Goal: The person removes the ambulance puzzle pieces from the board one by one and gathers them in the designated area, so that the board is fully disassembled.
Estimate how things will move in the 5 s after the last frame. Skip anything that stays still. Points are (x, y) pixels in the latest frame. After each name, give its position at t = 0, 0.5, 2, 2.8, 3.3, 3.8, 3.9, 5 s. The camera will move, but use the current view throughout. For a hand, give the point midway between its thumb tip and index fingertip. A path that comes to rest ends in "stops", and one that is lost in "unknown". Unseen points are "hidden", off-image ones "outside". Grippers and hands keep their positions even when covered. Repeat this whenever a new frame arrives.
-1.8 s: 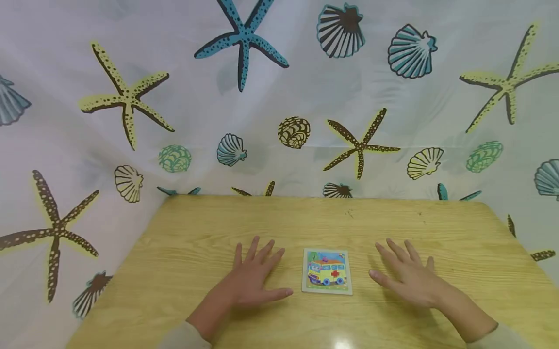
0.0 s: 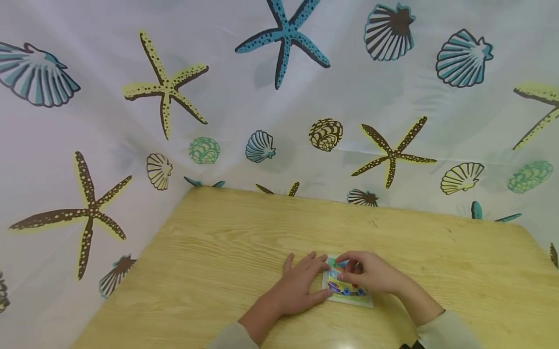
green and blue corner puzzle piece: (335, 265) (335, 265) (337, 265) (336, 266) (336, 266) (337, 263) (338, 264) (377, 266)
right hand: (317, 259) (313, 259) (313, 260) (311, 261) (311, 261) (311, 258) (311, 257) (349, 251)

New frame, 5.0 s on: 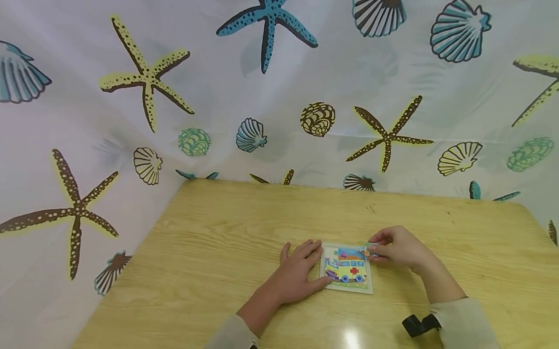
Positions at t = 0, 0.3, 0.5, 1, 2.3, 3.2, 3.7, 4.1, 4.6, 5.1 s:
blue sky edge puzzle piece with red siren: (346, 254) (346, 254) (346, 254) (346, 254) (346, 254) (346, 253) (345, 253) (351, 254) (378, 251) (397, 251)
right hand: (345, 239) (353, 243) (354, 246) (352, 238) (316, 247) (318, 244) (321, 243) (331, 243) (353, 240) (370, 242)

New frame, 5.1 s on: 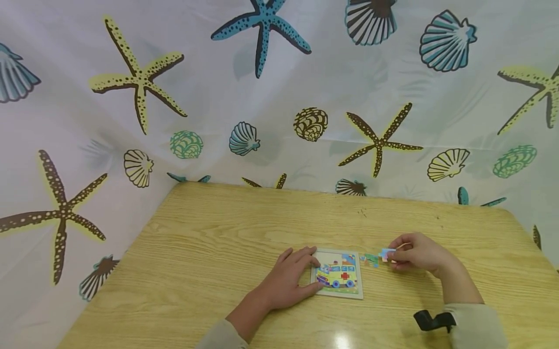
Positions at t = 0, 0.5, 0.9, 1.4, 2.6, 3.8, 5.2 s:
blue and orange corner puzzle piece: (348, 259) (348, 259) (348, 259) (348, 259) (348, 259) (350, 262) (368, 255)
right hand: (362, 246) (366, 251) (367, 250) (363, 247) (325, 251) (321, 258) (346, 242)

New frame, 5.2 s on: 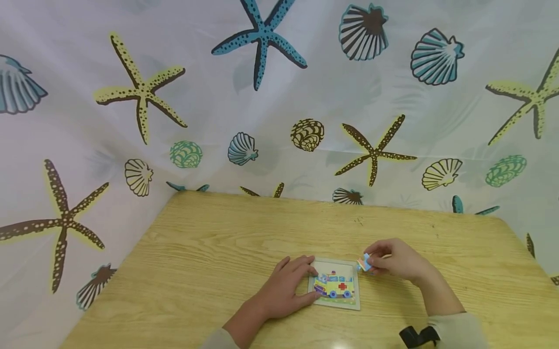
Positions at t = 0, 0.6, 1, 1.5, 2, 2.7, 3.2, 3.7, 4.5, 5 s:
blue and orange corner puzzle piece: (364, 263) (386, 256) (402, 259) (412, 269) (412, 270) hidden hidden (411, 272) stops
right hand: (343, 249) (364, 242) (376, 249) (385, 259) (382, 256) (359, 247) (343, 251) (320, 261) (306, 268) (306, 265)

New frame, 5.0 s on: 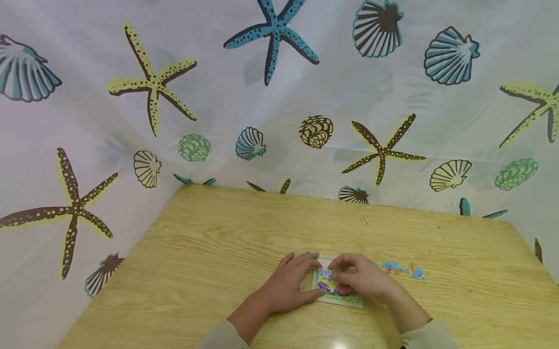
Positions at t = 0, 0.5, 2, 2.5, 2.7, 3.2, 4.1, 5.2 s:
ambulance windshield puzzle piece: (325, 276) (326, 276) (371, 273) (372, 279) (372, 280) (372, 283) hidden hidden
right hand: (311, 262) (310, 262) (350, 260) (351, 266) (351, 268) (349, 261) (328, 259) (321, 260)

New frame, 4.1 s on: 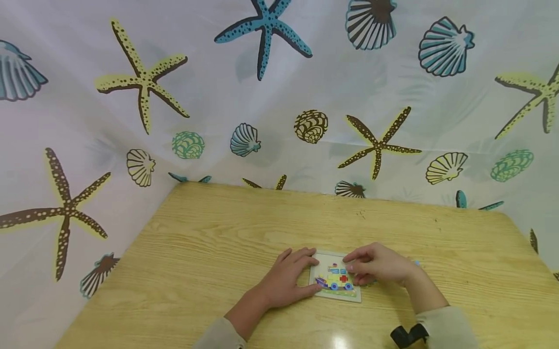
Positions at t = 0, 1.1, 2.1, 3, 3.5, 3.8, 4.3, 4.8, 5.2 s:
yellow ambulance body puzzle piece: (335, 275) (336, 272) (347, 271) (381, 275) (391, 279) (391, 278) (389, 279) (388, 278) hidden
right hand: (325, 255) (317, 256) (331, 258) (359, 263) (367, 266) (368, 266) (368, 267) (364, 265) (356, 265)

